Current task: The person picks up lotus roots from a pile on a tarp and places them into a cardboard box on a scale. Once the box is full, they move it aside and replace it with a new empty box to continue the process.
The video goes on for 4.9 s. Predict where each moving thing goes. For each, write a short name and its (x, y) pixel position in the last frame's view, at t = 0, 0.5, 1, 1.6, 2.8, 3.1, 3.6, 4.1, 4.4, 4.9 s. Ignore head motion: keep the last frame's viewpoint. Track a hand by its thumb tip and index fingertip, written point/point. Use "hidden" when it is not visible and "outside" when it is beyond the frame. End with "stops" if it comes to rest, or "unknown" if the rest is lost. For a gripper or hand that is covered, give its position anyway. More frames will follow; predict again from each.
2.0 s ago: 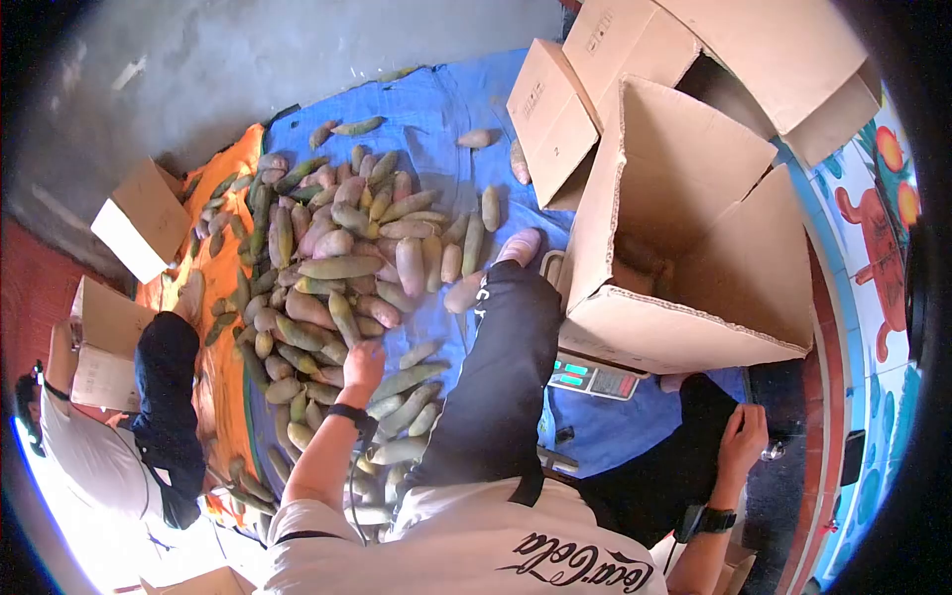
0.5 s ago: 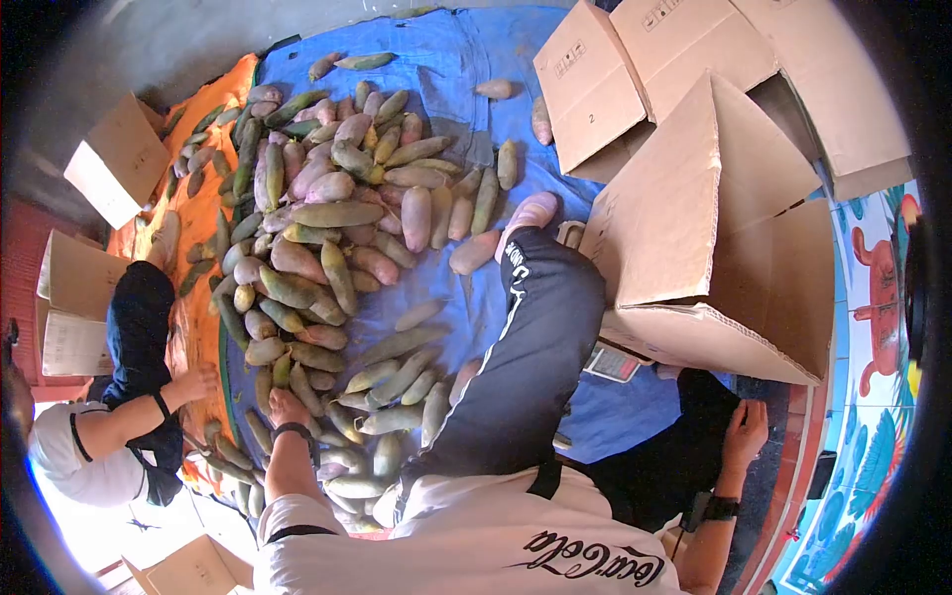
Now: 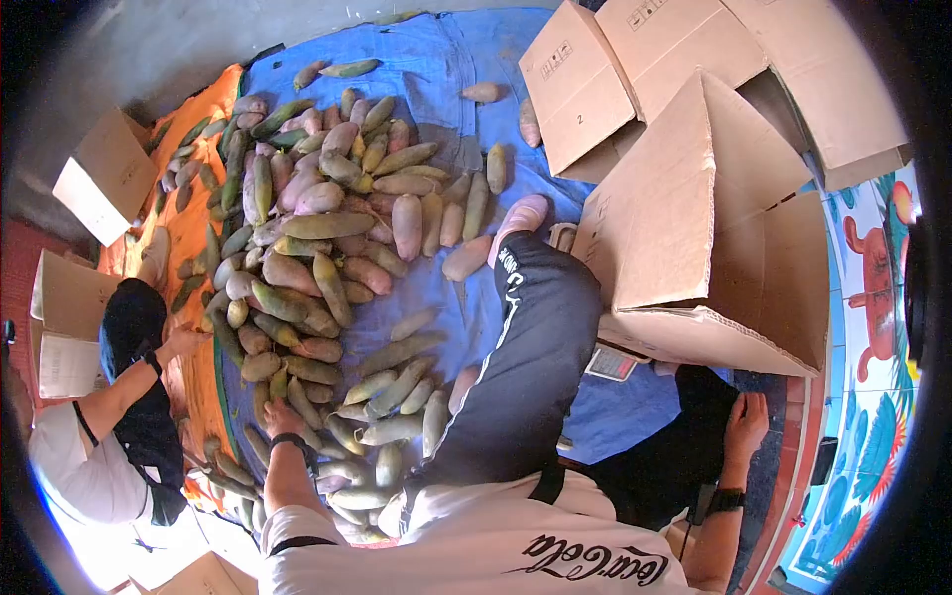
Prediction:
plump yellow-green lotus root: (302, 402) (297, 396) (299, 395) (509, 125) (638, 234) stops
left hand: (291, 415)/(276, 396) (318, 430)/(298, 401) (342, 416)/(320, 392) (652, 237)/(590, 132) (698, 307)/(711, 260) (515, 256)/(506, 214) (381, 362)/(374, 354) (376, 406)/(364, 386) (395, 390)/(400, 371) (383, 394)/(382, 389)

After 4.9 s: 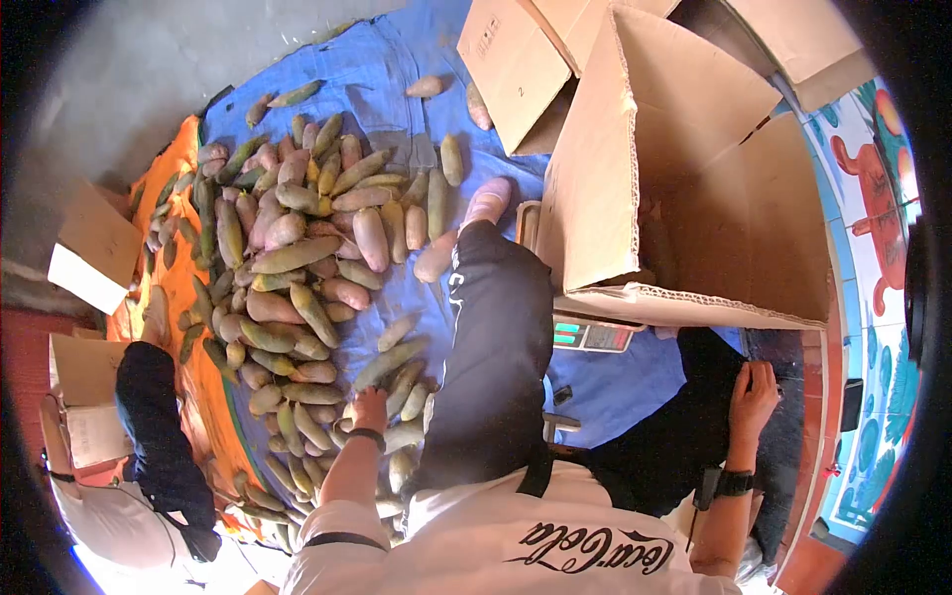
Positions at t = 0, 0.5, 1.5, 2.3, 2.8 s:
pale green lotus root: (357, 409) (364, 378) (599, 208) (654, 212) hidden
left hand: (380, 405)/(380, 400) (365, 377)/(360, 366) (656, 272)/(685, 236) (390, 322)/(387, 317) (385, 427)/(383, 419)

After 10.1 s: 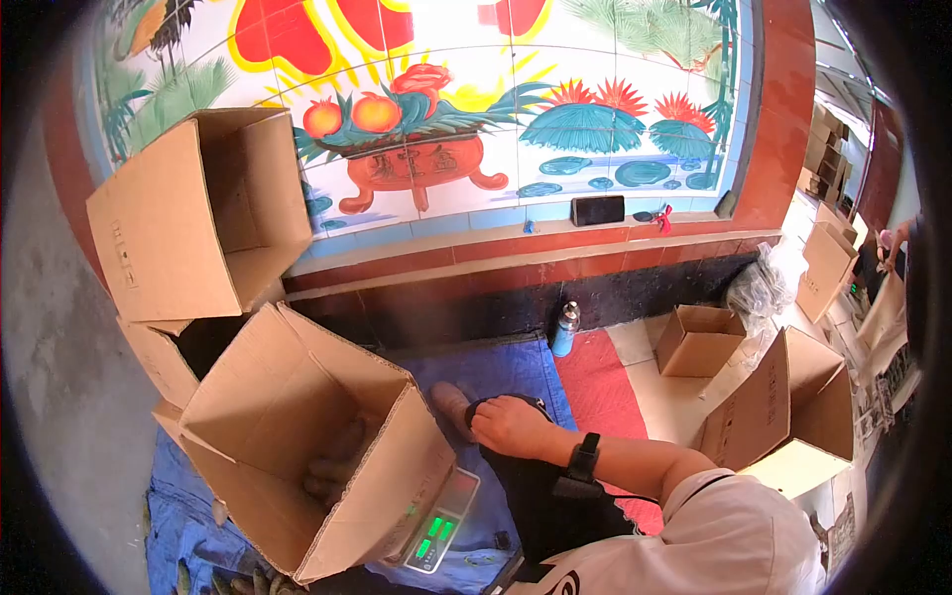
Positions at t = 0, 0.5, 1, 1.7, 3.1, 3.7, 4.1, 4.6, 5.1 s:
long pale lotus root: hidden hidden outside outside outside (278, 562) (300, 495) (307, 501) (307, 501)

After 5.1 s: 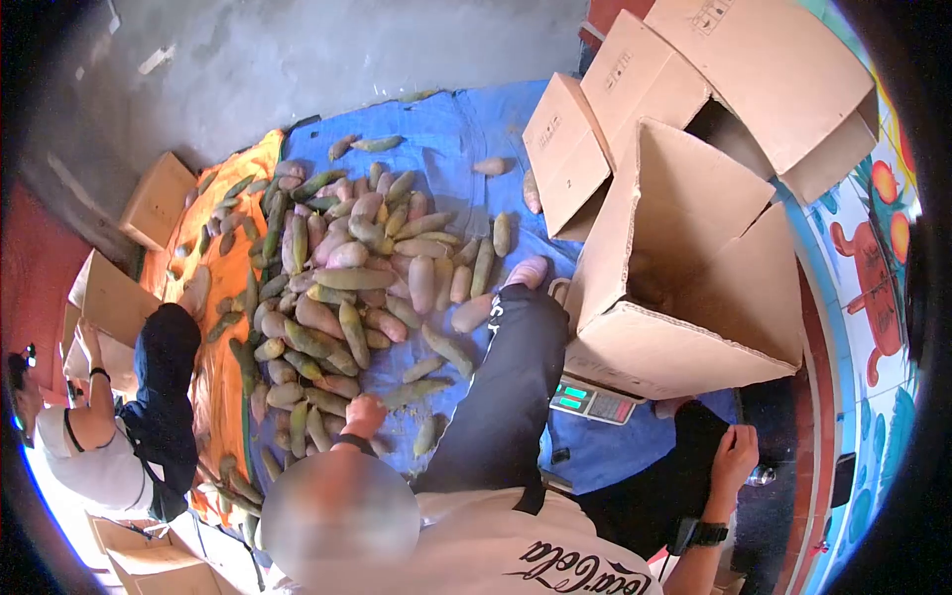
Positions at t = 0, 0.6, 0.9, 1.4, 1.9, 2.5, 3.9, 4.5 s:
left hand: (383, 405)/(379, 401) (369, 463)/(350, 450) (339, 437)/(324, 421) (316, 410)/(306, 393) (324, 427)/(320, 428) (342, 368)/(346, 372) (589, 306)/(598, 285) (353, 412)/(349, 412)
right hand: (732, 429)/(734, 431) (731, 421)/(733, 423) (730, 417)/(732, 419) (729, 414)/(731, 420) (726, 410)/(727, 416) (729, 418)/(730, 424) (735, 431)/(736, 434) (735, 426)/(735, 429)

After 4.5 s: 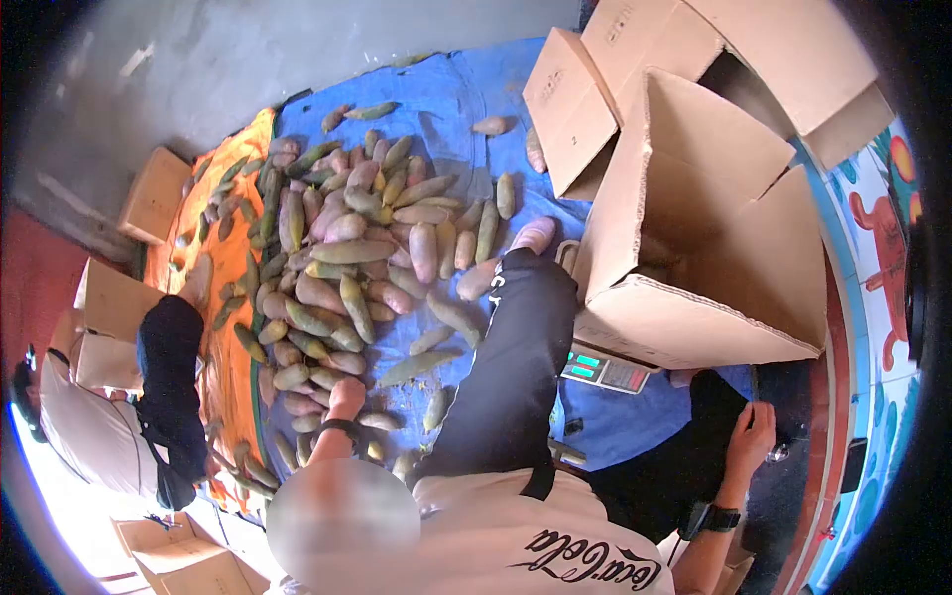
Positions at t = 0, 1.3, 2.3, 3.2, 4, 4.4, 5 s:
olive-green lotus root: (309, 318) (309, 318) (398, 355) (711, 279) hidden hidden hidden
left hand: (359, 390)/(356, 390) (343, 337)/(319, 315) (399, 368)/(400, 369) (625, 305)/(664, 294) (464, 309)/(457, 290) (418, 376)/(412, 369) (400, 404)/(398, 402)
right hand: (752, 406)/(753, 409) (742, 389)/(745, 392) (743, 390)/(745, 395) (752, 410)/(752, 414) stops

